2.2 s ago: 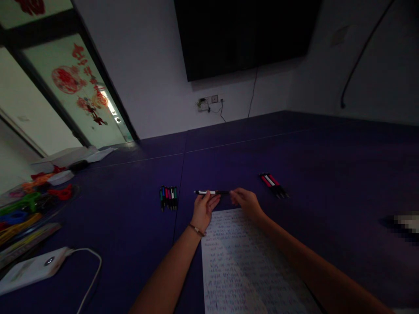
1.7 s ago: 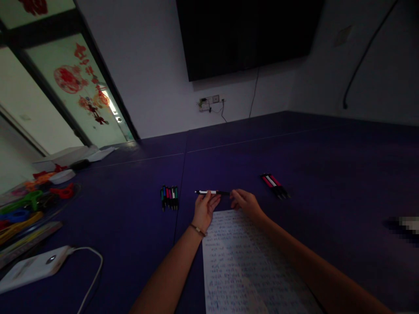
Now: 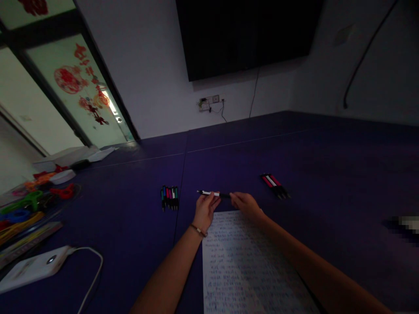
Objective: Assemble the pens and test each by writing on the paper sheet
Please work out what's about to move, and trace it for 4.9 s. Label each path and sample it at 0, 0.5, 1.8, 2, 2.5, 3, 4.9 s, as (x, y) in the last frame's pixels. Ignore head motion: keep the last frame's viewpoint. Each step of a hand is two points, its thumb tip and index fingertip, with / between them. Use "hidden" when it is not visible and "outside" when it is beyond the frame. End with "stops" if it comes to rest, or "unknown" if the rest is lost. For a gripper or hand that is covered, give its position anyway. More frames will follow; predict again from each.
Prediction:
white pen with black grip: (215, 194) (213, 193) (221, 202) (220, 206) (221, 206) (221, 207) (228, 200)
left hand: (213, 193)/(213, 194) (212, 192)/(213, 193) (219, 197)/(213, 184) (222, 199)/(214, 185) (221, 199)/(215, 186) (221, 199)/(216, 187) (225, 244)/(227, 229)
right hand: (229, 195)/(233, 205) (226, 198)/(232, 210) (233, 193)/(217, 200) (226, 202)/(218, 204) (230, 195)/(219, 201) (232, 194)/(216, 200) (225, 201)/(224, 198)

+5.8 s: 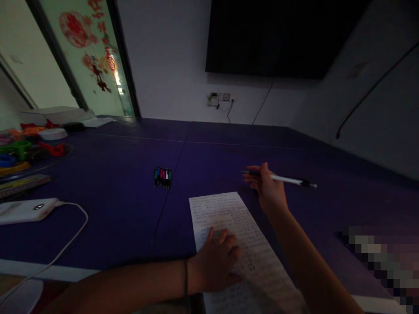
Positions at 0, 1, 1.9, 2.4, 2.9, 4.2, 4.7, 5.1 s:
white pen with black grip: (280, 179) (230, 209) (227, 211) (226, 210) (226, 210) (233, 210) stops
left hand: (244, 285)/(241, 251) (229, 256)/(217, 235) stops
right hand: (257, 165)/(249, 172) (212, 211)/(216, 219) (213, 212)/(216, 219) (213, 213)/(216, 219) (214, 213)/(216, 220) (217, 211)/(219, 218) stops

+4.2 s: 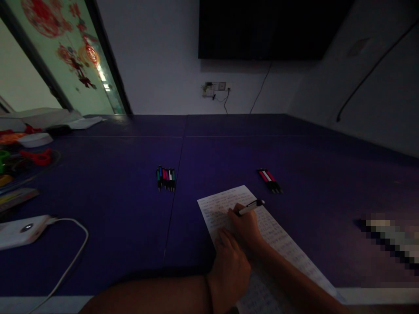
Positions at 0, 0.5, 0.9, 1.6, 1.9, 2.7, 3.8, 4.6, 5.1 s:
white pen with black grip: (248, 208) (246, 206) (248, 207) (246, 207) (245, 207) (246, 207) (246, 205) (235, 189) (231, 197)
right hand: (230, 211)/(234, 218) (228, 210)/(232, 218) (227, 209)/(233, 217) (230, 211)/(235, 218) (230, 211)/(234, 218) (231, 211)/(234, 218) (231, 211)/(235, 217) (237, 191)/(233, 186) (236, 193)/(228, 188)

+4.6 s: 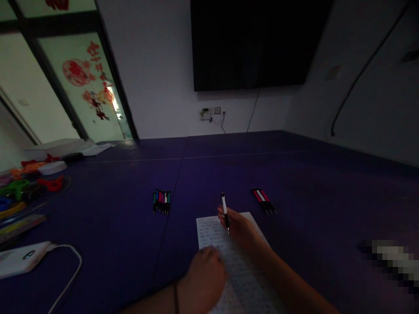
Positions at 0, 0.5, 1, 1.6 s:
white pen with black grip: (225, 212) (221, 220) stops
right hand: (227, 214)/(223, 208) (225, 216)/(218, 211) (222, 220)/(218, 219) (226, 213)/(219, 215)

